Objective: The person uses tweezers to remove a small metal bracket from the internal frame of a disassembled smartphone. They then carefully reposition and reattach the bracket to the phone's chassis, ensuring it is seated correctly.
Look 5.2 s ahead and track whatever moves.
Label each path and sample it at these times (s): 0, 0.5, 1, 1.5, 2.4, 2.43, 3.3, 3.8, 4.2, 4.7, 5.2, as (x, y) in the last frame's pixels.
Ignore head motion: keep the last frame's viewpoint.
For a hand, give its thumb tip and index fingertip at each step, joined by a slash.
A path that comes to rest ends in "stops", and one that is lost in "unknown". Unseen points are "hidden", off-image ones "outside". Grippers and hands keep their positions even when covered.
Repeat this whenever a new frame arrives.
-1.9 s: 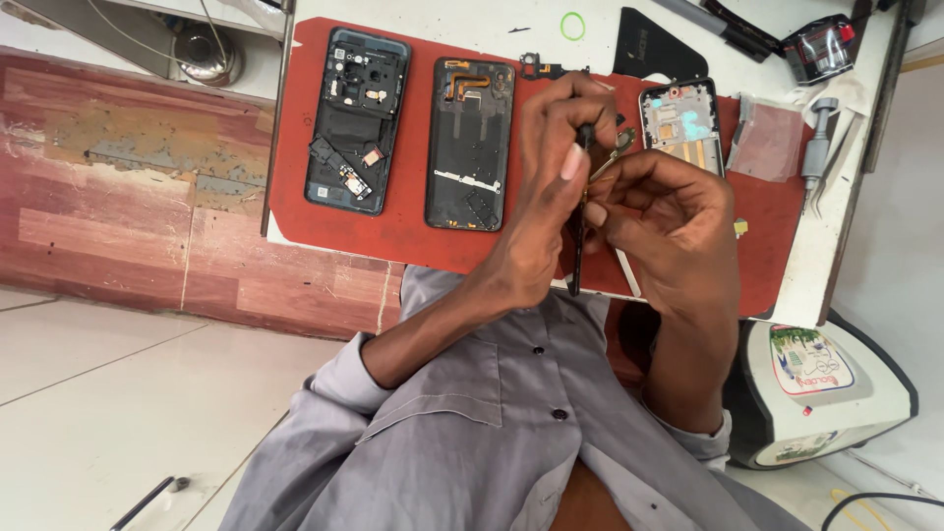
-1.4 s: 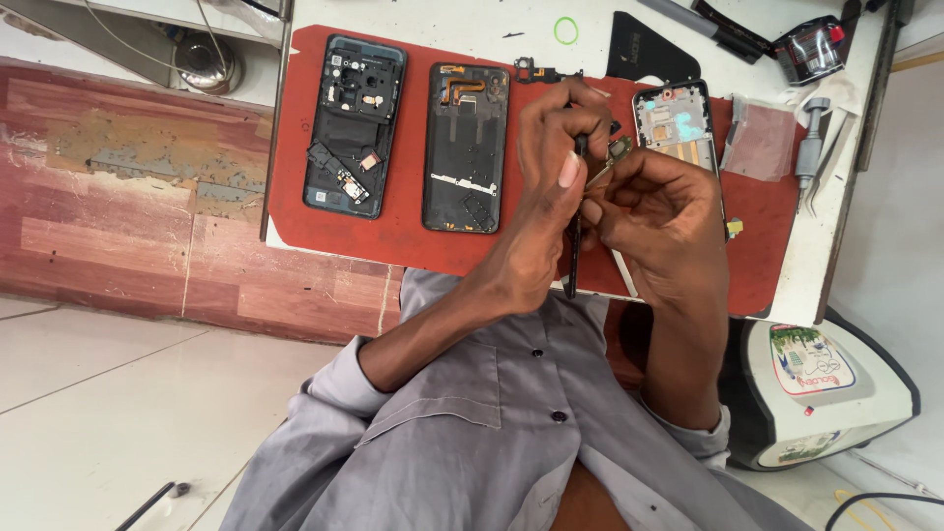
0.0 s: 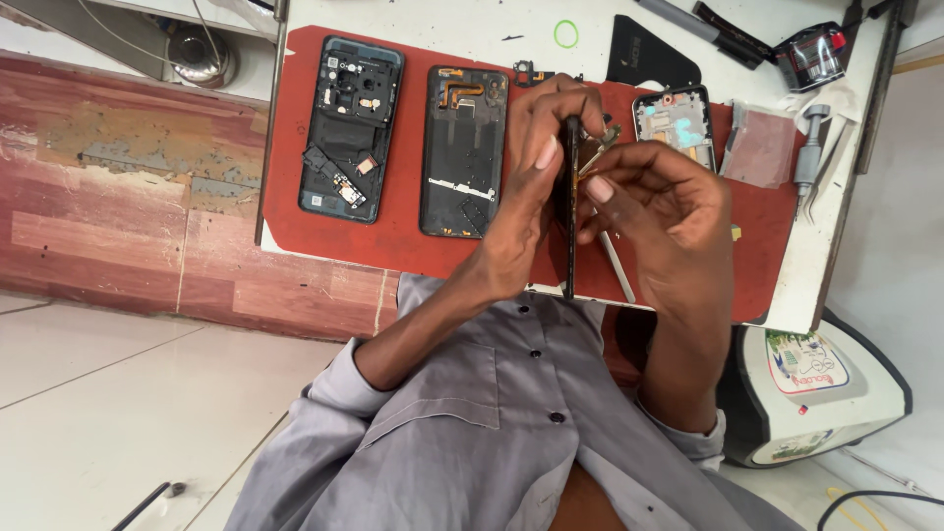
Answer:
phone chassis with battery: (571, 209) (552, 206) (548, 201) (540, 199) (522, 187) (522, 187) (516, 196) (522, 194) (521, 192) (530, 191) (535, 186)
small metal-shielded circuit board: (599, 150) (593, 152) (585, 152) (568, 148) (525, 184) (522, 186) (524, 205) (529, 202) (533, 201) (538, 196) (540, 195)
left hand: (539, 151)/(592, 127) (559, 176)/(592, 91) (546, 184)/(571, 87) (523, 173)/(564, 87) (472, 180)/(528, 92) (471, 181)/(528, 93) (499, 181)/(542, 67) (484, 183)/(524, 74) (494, 184)/(536, 72) (502, 189)/(536, 55) (489, 187)/(526, 46)
right hand: (597, 183)/(602, 165) (605, 154)/(619, 131) (599, 155)/(611, 139) (579, 147)/(593, 130) (540, 207)/(546, 185) (543, 200)/(547, 180) (531, 160)/(540, 133) (531, 160)/(544, 133) (532, 157)/(542, 138) (530, 149)/(545, 123) (523, 159)/(527, 81)

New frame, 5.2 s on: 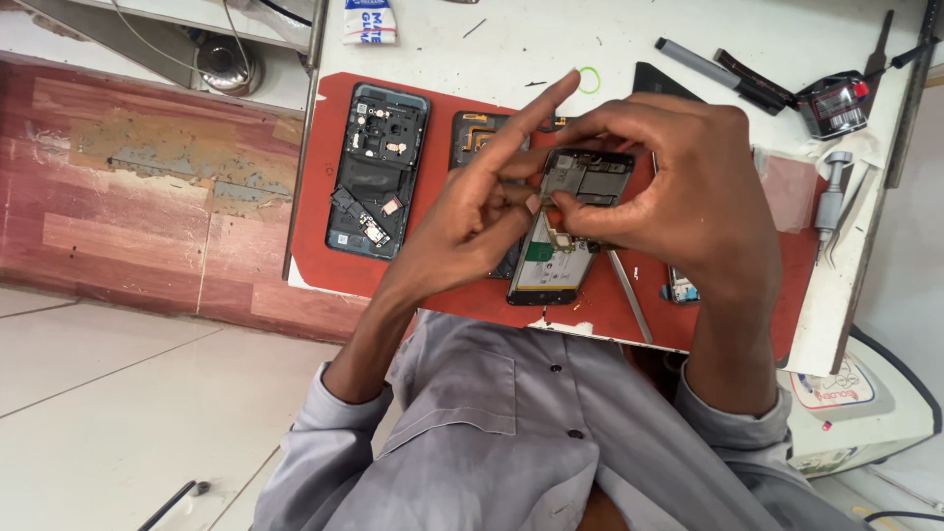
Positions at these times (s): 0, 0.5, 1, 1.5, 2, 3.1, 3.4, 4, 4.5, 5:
phone chassis with battery: (568, 230) (569, 234) (571, 240) (567, 241) (566, 243) (565, 247) (567, 246) (570, 250) stops
small metal-shielded circuit board: (572, 239) (578, 227) (586, 242) (576, 235) (573, 246) (572, 250) (575, 237) (577, 251) (579, 253) (583, 257)
left hand: (521, 226)/(566, 99) (526, 227)/(553, 104) (525, 225)/(570, 112) (528, 226)/(566, 111) (519, 231)/(566, 127) (521, 236)/(570, 125) (522, 236)/(563, 119) (529, 233)/(580, 130) stops
right hand: (557, 203)/(564, 131) (565, 198)/(572, 146) (565, 205)/(580, 149) (561, 205)/(573, 155) (559, 212)/(570, 160) (556, 215)/(568, 163) (560, 211)/(574, 159) (566, 222)/(584, 169) (564, 222)/(581, 169) (570, 224)/(589, 171)

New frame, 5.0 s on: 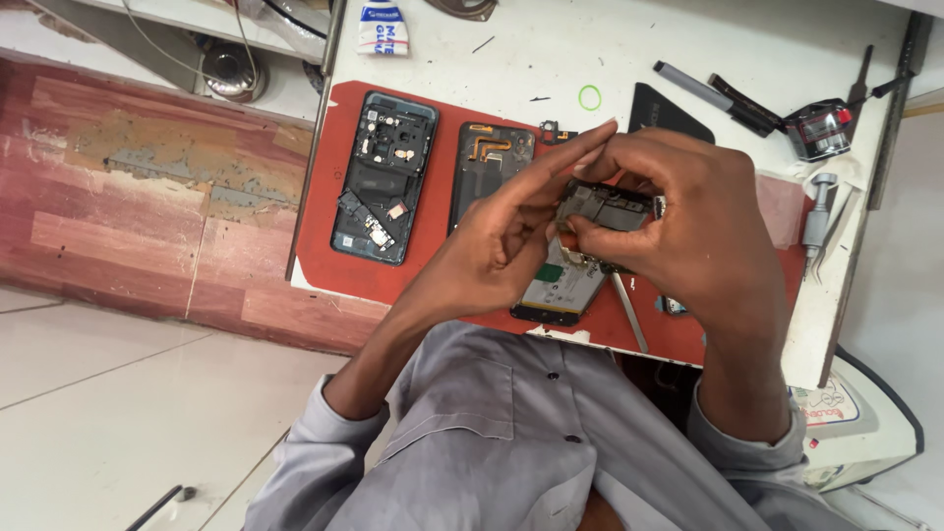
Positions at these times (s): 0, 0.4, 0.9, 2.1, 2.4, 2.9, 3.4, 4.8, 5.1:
phone chassis with battery: (581, 255) (575, 256) (589, 265) (596, 280) (593, 282) (588, 282) (587, 280) (582, 268) (592, 249)
small metal-shielded circuit board: (588, 260) (594, 246) (604, 272) (642, 255) (641, 256) (637, 259) (635, 254) (617, 215) (619, 197)
left hand: (536, 240)/(589, 140) (548, 232)/(561, 141) (561, 238)/(581, 187) (582, 238)/(605, 177) (578, 235)/(601, 181) (572, 238)/(598, 181) (566, 235)/(592, 175) (578, 238)/(586, 172) (588, 226)/(593, 146)
right hand: (577, 228)/(595, 177) (577, 226)/(585, 174) (579, 239)/(596, 187) (630, 219)/(620, 192) (630, 218)/(622, 192) (621, 221)/(612, 191) (618, 212)/(604, 184) (655, 221)/(647, 183) (632, 216)/(638, 182)

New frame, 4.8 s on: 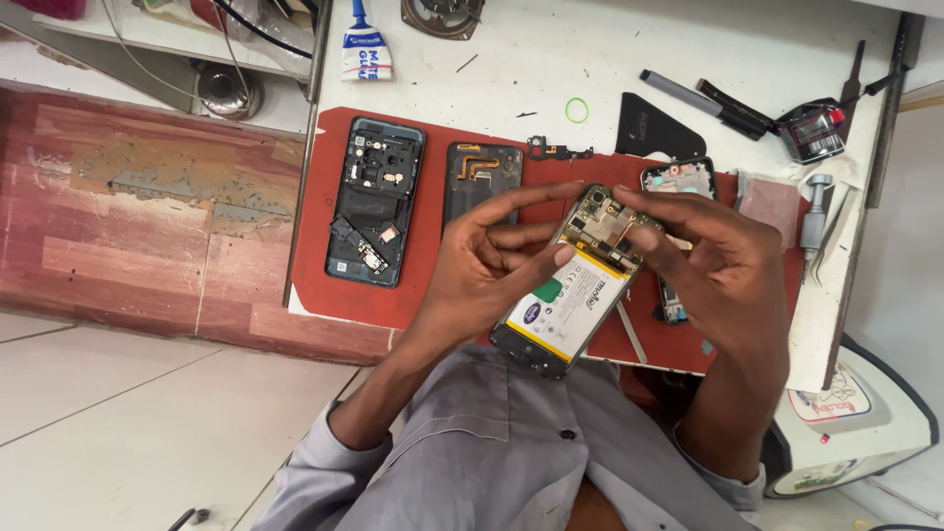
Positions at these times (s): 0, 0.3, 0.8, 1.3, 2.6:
phone chassis with battery: (574, 283) (582, 264) (581, 260) (585, 256) (609, 266)
small metal-shielded circuit board: (606, 229) (607, 211) (612, 211) (614, 206) (637, 204)
left hand: (567, 254)/(573, 188) (576, 242)/(577, 163) (572, 242)/(570, 166) (582, 223)/(575, 188) (520, 193)/(532, 177)
right hand: (644, 234)/(634, 195) (621, 229)/(625, 195) (647, 199)/(635, 172) (646, 197)/(639, 175) (679, 198)/(662, 178)

